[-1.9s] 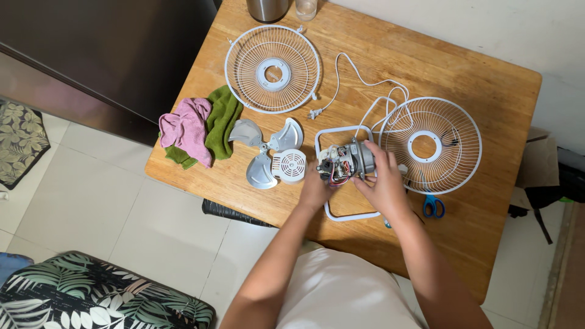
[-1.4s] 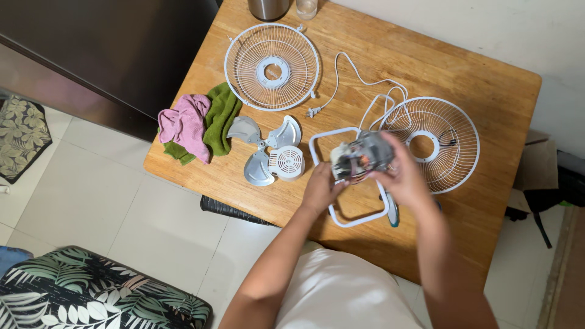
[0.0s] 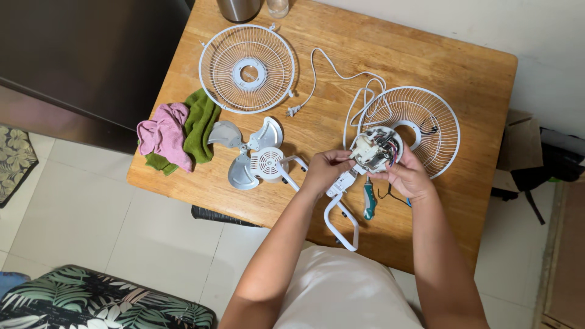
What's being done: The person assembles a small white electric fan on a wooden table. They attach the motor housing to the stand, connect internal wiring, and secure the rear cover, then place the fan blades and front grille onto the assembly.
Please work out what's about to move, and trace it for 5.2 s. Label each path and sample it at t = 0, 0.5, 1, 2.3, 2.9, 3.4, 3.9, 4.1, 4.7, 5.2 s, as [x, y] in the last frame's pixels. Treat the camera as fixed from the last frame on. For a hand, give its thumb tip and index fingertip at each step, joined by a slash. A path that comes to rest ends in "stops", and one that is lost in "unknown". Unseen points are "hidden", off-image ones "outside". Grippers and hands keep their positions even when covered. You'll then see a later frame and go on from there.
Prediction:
fan motor with white tubular stand and cord: [352, 174] [352, 171] [353, 171] [356, 168] [367, 159] [367, 158] [367, 158] [363, 158] [347, 182] [347, 175]
left hand: [353, 163]/[351, 155] [352, 165]/[350, 159] [352, 166]/[349, 158] [353, 165]/[349, 161] [361, 169]/[356, 163] [364, 169]/[358, 166] [364, 171]/[358, 165] [362, 168]/[356, 164] [354, 161]/[358, 155] [349, 148]/[357, 144]
right hand: [387, 164]/[386, 134] [386, 162]/[389, 132] [387, 161]/[388, 131] [394, 153]/[383, 133] [389, 140]/[371, 135] [391, 140]/[375, 135] [386, 140]/[370, 137] [373, 144]/[361, 142] [376, 152]/[357, 153] [374, 163]/[355, 156]

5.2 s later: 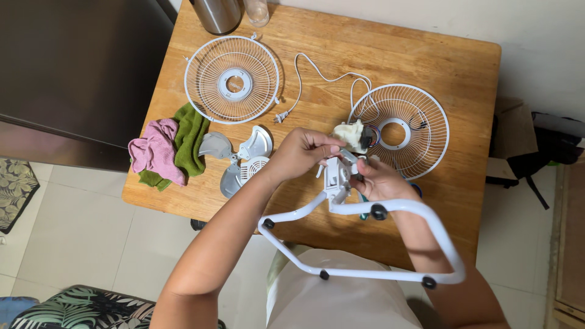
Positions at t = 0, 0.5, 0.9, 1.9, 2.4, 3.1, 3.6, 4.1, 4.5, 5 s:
fan motor with white tubular stand and cord: [337, 175] [357, 172] [368, 185] [377, 198] [378, 196] [382, 198] [388, 197] [386, 194] [383, 192] [381, 199]
left hand: [336, 149]/[344, 145] [341, 151]/[343, 123] [337, 151]/[336, 120] [363, 152]/[369, 136] [366, 149]/[372, 135] [371, 149]/[374, 134] [372, 145]/[375, 126] [370, 141]/[374, 123] [366, 140]/[372, 123] [361, 144]/[355, 131]
right hand: [362, 162]/[345, 156] [378, 158]/[356, 154] [380, 171]/[357, 167] [391, 196]/[361, 189] [377, 173]/[379, 160] [379, 180]/[384, 167] [391, 167]/[395, 161] [384, 175]/[383, 162] [382, 171]/[381, 161] [378, 174]/[377, 165]

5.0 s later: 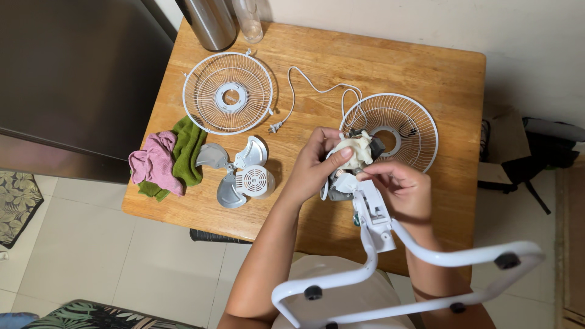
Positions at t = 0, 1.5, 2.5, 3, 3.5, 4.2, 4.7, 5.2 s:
fan motor with white tubular stand and cord: [369, 203] [365, 206] [364, 207] [358, 210] [356, 234] [364, 247] [352, 216] [335, 166]
left hand: [348, 151]/[343, 139] [349, 155]/[341, 147] [352, 159]/[338, 148] [352, 158]/[341, 132] [349, 189]/[352, 135] [372, 206]/[362, 158] [352, 163]/[345, 130] [315, 131]/[322, 133]
right hand: [366, 179]/[365, 170] [363, 181]/[363, 175] [365, 178]/[364, 175] [364, 181]/[380, 174] [360, 214]/[402, 130] [380, 228]/[407, 140] [363, 188]/[385, 130] [359, 185]/[367, 140]

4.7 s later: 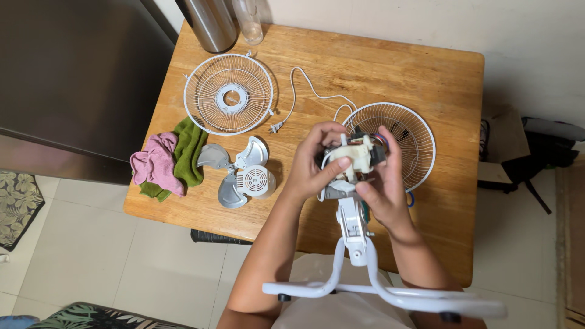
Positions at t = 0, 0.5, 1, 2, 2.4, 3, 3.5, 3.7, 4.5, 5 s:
fan motor with white tubular stand and cord: [350, 214] [334, 165] [356, 145] [392, 162] [403, 154] [411, 150] [413, 152] [407, 159] [403, 162] [408, 180]
left hand: [350, 161]/[342, 129] [313, 130]/[321, 132] [317, 139]/[322, 147] [341, 151]/[315, 137] [361, 170]/[350, 134] [364, 164]/[352, 140] [352, 171]/[328, 134] [355, 163]/[332, 133] [349, 165]/[328, 139] [353, 179]/[327, 142]
right hand: [360, 186]/[382, 128] [357, 183]/[364, 139] [341, 159]/[351, 143] [360, 154]/[369, 145] [372, 158]/[378, 147] [379, 156]/[382, 145] [379, 153]/[387, 143] [374, 159]/[382, 147] [367, 168]/[376, 153] [396, 185]/[389, 158]

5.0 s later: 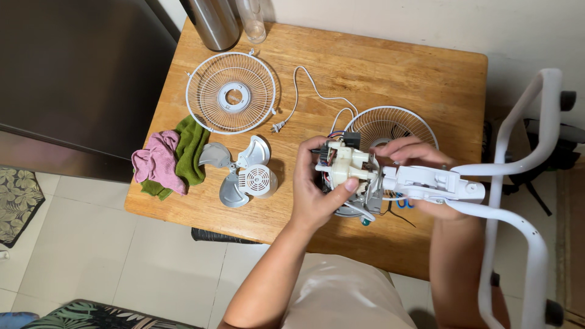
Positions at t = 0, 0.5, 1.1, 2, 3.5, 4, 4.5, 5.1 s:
fan motor with white tubular stand and cord: [411, 182] [411, 182] [406, 183] [404, 173] [378, 146] [389, 154] [384, 158] [384, 181]
left hand: [356, 180]/[330, 143] [361, 201]/[322, 153] [367, 220]/[312, 184] [372, 204]/[320, 172] [325, 164]/[299, 140] [337, 177]/[301, 146] [327, 177]/[299, 145] [323, 190]/[302, 148]
right hand: [399, 187]/[393, 160] [407, 201]/[406, 186] [383, 202]/[391, 203] [388, 196]/[393, 191] [372, 190]/[375, 179] [362, 189]/[363, 166] [358, 191]/[358, 166] [349, 203]/[349, 172]

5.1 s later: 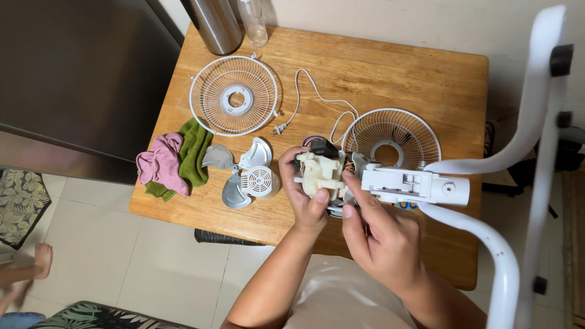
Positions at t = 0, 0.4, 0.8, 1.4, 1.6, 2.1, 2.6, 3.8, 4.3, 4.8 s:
fan motor with white tubular stand and cord: [384, 181] [373, 184] [365, 183] [361, 184] [362, 186] [377, 176] [389, 173] [379, 151] [386, 157] [388, 169]
left hand: [323, 191]/[302, 150] [315, 193]/[302, 149] [312, 187]/[301, 147] [309, 190]/[299, 147] [309, 192]/[299, 148] [320, 190]/[299, 151] [338, 191]/[303, 153] [325, 154]/[318, 138] [331, 157]/[325, 139] [336, 164]/[326, 139]
right hand: [349, 203]/[349, 172] [344, 208]/[344, 174] [342, 212]/[330, 190] [339, 215]/[327, 194] [341, 214]/[335, 188] [350, 199]/[359, 190] [362, 185]/[369, 178] [359, 167]/[381, 132] [360, 165]/[385, 138] [358, 168]/[392, 151]

